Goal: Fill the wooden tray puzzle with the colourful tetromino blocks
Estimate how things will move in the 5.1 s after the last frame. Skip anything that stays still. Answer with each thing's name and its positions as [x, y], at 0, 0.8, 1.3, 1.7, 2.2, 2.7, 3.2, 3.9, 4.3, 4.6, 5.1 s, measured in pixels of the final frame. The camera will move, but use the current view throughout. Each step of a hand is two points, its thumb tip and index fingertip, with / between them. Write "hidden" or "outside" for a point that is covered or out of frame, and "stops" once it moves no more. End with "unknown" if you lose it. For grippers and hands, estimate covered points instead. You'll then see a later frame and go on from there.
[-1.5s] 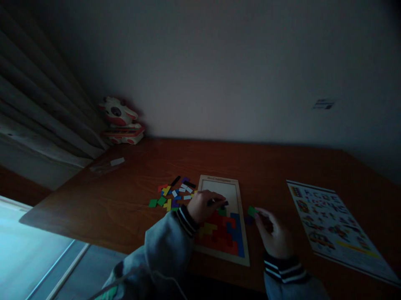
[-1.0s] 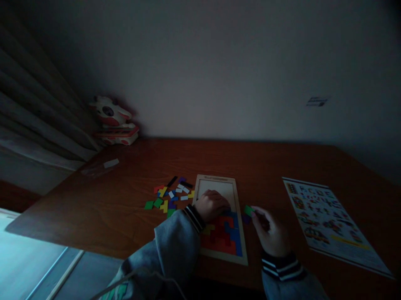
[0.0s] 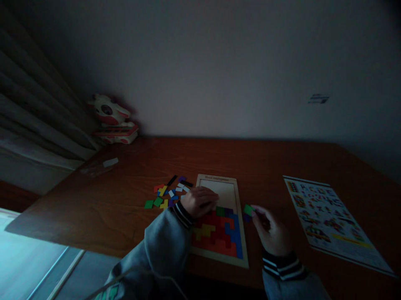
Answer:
blue block: [172, 203] [172, 203] [172, 200] [172, 198] [173, 196] [174, 192] [181, 190] [219, 206] stops
left hand: [215, 204]/[220, 201] [173, 210]/[173, 196] [172, 207]/[175, 196] [172, 204]/[176, 196] [175, 200]/[177, 195] [172, 195]/[174, 186] [180, 194]/[185, 190] [217, 213]/[219, 208] [216, 214]/[220, 208] [183, 198]/[189, 193] [167, 191]/[162, 187]

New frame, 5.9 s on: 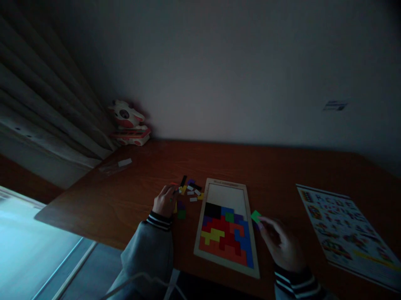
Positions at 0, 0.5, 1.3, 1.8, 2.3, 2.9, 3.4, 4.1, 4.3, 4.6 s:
green square block: [256, 217] [240, 219] [214, 185] [214, 185] [214, 185] [220, 196] [221, 198] [222, 200] hidden hidden
blue block: [175, 193] [231, 219] [256, 220] [246, 204] [247, 199] [242, 210] [241, 214] stops
left hand: [176, 192]/[179, 187] [239, 228]/[234, 220] [216, 186]/[214, 183] [216, 186]/[214, 183] [216, 187]/[215, 183] [225, 198]/[226, 196] [224, 199]/[228, 197] [227, 202]/[227, 197] [226, 202]/[228, 199] [230, 210]/[233, 209]
right hand: [261, 226]/[259, 220] [247, 234]/[241, 227] [259, 226]/[265, 229] [249, 203]/[249, 200] [250, 199]/[247, 193] [248, 211]/[245, 210] [246, 214]/[244, 214] [244, 213]/[241, 211] [247, 209]/[244, 205] [243, 214]/[240, 207]

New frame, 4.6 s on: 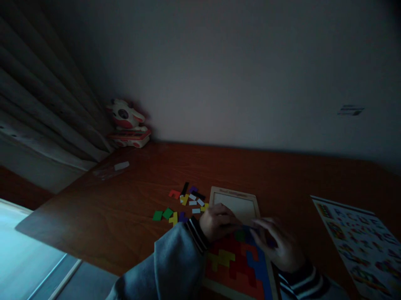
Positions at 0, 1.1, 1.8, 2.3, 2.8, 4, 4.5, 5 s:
green square block: hidden [273, 213] [270, 211] [270, 210] [272, 211] [232, 206] [246, 201] [253, 198]
orange U-shaped block: [175, 194] [175, 194] [175, 194] [177, 193] [174, 190] [221, 207] [234, 200] [241, 195]
left hand: [240, 227]/[243, 225] [176, 193]/[176, 187] [176, 194]/[175, 190] [169, 197]/[177, 188] [173, 194]/[177, 187] [219, 199]/[222, 208] [185, 187]/[193, 183] [182, 188]/[184, 188]
right hand: [254, 231]/[251, 222] [274, 221]/[277, 223] [270, 219]/[274, 220] [270, 219]/[274, 221] [271, 218]/[273, 219] [235, 212]/[235, 212] [240, 205]/[241, 197] [247, 200]/[249, 193]

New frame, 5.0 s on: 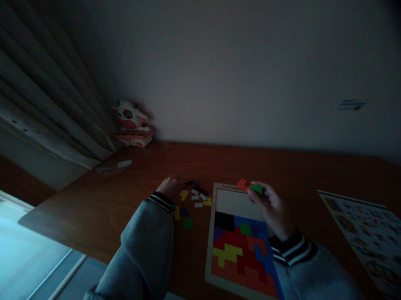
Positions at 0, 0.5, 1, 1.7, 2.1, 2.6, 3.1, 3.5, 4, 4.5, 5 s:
black bar block: [187, 183] [195, 179] [229, 208] [227, 210] stops
black bar block: [202, 191] [202, 191] [202, 191] [202, 191] [202, 191] [204, 192] [206, 193] [206, 193] [226, 204] [225, 208] [225, 207]
left hand: [184, 185]/[186, 185] [192, 183]/[197, 180] [227, 212]/[230, 208] [230, 224]/[235, 207] [225, 214]/[232, 201] [207, 196]/[209, 188] [205, 196]/[211, 195] [206, 195]/[210, 190] [228, 204]/[230, 201] [221, 209]/[227, 204] [198, 213]/[218, 204]

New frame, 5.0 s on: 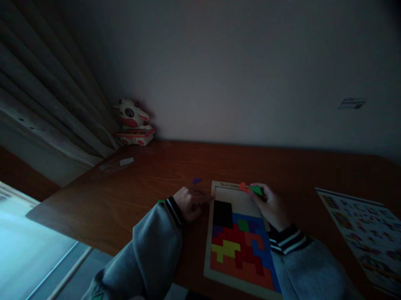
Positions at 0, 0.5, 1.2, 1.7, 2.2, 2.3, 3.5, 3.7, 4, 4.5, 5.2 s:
green square block: [256, 191] [259, 191] [257, 191] [253, 196] [253, 198] [252, 197] [241, 199] [248, 198] [239, 204] [236, 208] [236, 209]
orange U-shaped block: [244, 187] [246, 188] [246, 188] [243, 199] [242, 203] [239, 201] [228, 205] [223, 198] [223, 199] [223, 201] [229, 206]
left hand: [197, 208]/[217, 200] [194, 203]/[208, 199] [203, 204]/[213, 197] [213, 209]/[221, 206] [212, 207]/[221, 203] [214, 206]/[221, 202] [223, 203]/[221, 202] [218, 196]/[217, 196] [218, 197]/[217, 198] [219, 198]/[217, 198] [226, 206]/[224, 202]
right hand: [250, 191]/[251, 187] [252, 191]/[253, 187] [252, 191]/[252, 188] [249, 198]/[247, 197] [247, 200]/[245, 200] [245, 200]/[242, 200] [237, 203]/[234, 198] [242, 197]/[238, 197] [237, 202]/[237, 200] [236, 204]/[236, 206] [236, 204]/[232, 206]

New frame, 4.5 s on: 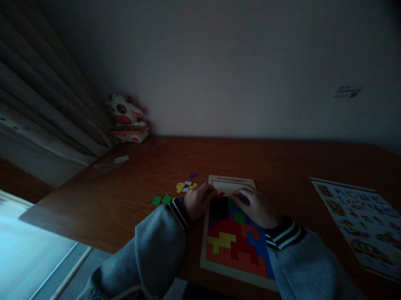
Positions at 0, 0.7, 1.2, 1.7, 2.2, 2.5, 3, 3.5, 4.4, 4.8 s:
orange U-shaped block: [220, 194] [226, 199] [244, 202] stops
purple block: hidden hidden hidden hidden hidden [272, 221] [272, 219] [274, 215] [245, 206] [192, 208]
left hand: [215, 192]/[214, 192] [223, 200]/[220, 196] [219, 199]/[220, 197] [219, 199]/[221, 199] [219, 200]/[221, 199] [218, 199]/[220, 197] [202, 187]/[205, 185] [186, 182]/[189, 181] [165, 208]/[170, 200] [176, 205]/[181, 194]
right hand: [232, 197]/[232, 199] [232, 197]/[229, 199] [247, 195]/[244, 198] [243, 201]/[246, 201] [245, 195]/[247, 200] [256, 190]/[252, 192] [271, 223]/[269, 218] [276, 222]/[273, 214] [253, 215]/[244, 208] [197, 216]/[189, 219]

